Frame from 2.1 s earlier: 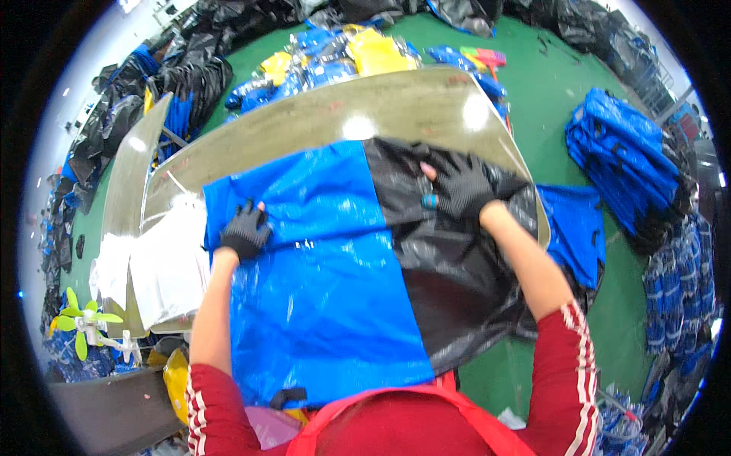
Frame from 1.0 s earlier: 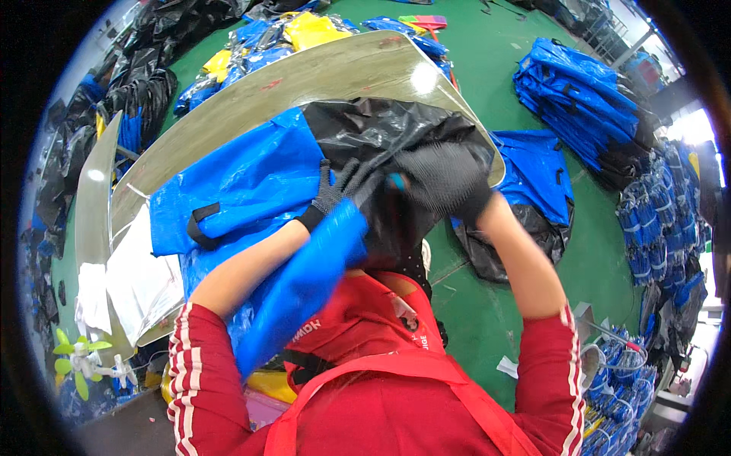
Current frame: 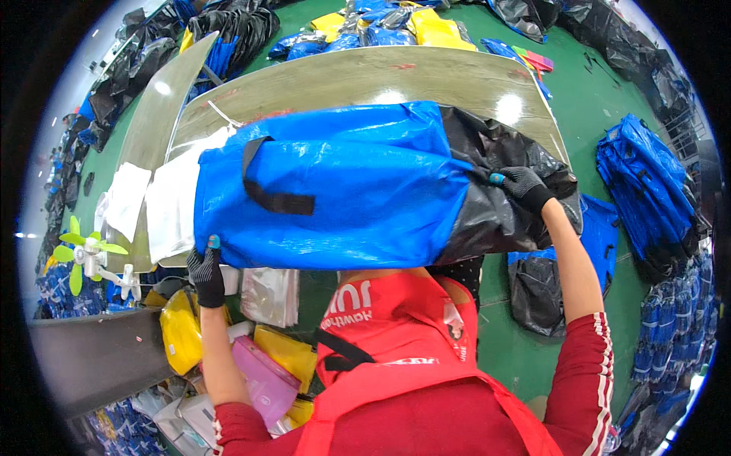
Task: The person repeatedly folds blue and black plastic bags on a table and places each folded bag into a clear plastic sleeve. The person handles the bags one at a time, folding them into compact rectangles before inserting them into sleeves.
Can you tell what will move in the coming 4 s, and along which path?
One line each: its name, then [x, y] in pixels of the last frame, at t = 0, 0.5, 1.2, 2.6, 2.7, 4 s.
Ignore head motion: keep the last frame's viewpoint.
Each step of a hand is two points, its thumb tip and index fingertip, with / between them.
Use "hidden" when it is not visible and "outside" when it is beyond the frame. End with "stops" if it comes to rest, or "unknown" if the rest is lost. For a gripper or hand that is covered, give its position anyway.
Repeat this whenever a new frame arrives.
blue and black plastic bag: [394, 185] [405, 199] [415, 198] [409, 196] [410, 198] [448, 220]
left hand: [224, 244]/[225, 245] [235, 232]/[215, 229] [443, 190]/[455, 164] [243, 195]/[241, 196] [248, 192]/[245, 196] [165, 215]/[179, 203]
right hand: [491, 177]/[494, 177] [470, 186]/[484, 181] [501, 233]/[504, 210] [516, 174]/[524, 186] [519, 180]/[525, 190] [617, 247]/[618, 238]

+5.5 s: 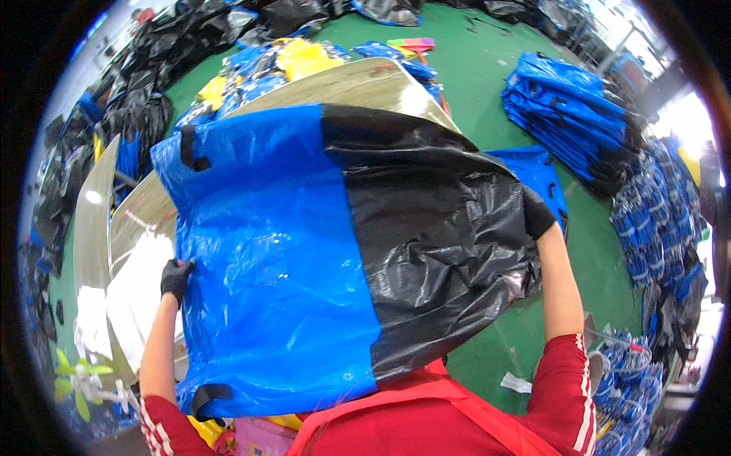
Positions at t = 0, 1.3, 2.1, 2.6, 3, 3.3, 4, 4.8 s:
blue and black plastic bag: [345, 253] [324, 250] [322, 289] [324, 258] [325, 262] [330, 256] [317, 294] [335, 277]
left hand: [190, 260]/[182, 267] [179, 235]/[165, 238] [362, 267]/[364, 235] [373, 217]/[371, 191] [353, 203]/[340, 175] [231, 325]/[213, 301] [227, 356]/[217, 326] [371, 262]/[382, 238]
right hand: [507, 178]/[492, 177] [403, 143]/[406, 133] [415, 303]/[420, 295] [399, 126]/[401, 104] [349, 187]/[346, 169] [370, 174]/[361, 143] [347, 210]/[351, 181] [437, 355]/[458, 334]

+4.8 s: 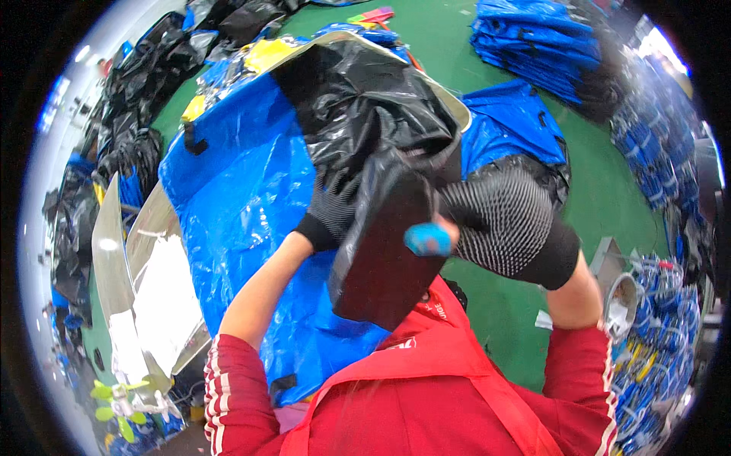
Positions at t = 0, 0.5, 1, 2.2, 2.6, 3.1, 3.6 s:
blue and black plastic bag: [314, 211] [323, 194] [326, 201] [327, 210] [337, 212] [330, 174] [323, 190]
left hand: [361, 205]/[367, 182] [332, 183]/[328, 158] [303, 174]/[295, 153] [331, 169]/[319, 138] [349, 168]/[330, 139] [330, 183]/[335, 159] [192, 329]/[191, 322]
right hand: [416, 255]/[438, 233] [398, 145]/[382, 115] [362, 141]/[346, 136] [381, 91]/[377, 69] [457, 199]/[415, 175] [372, 127]/[382, 122] [375, 131]/[389, 126]

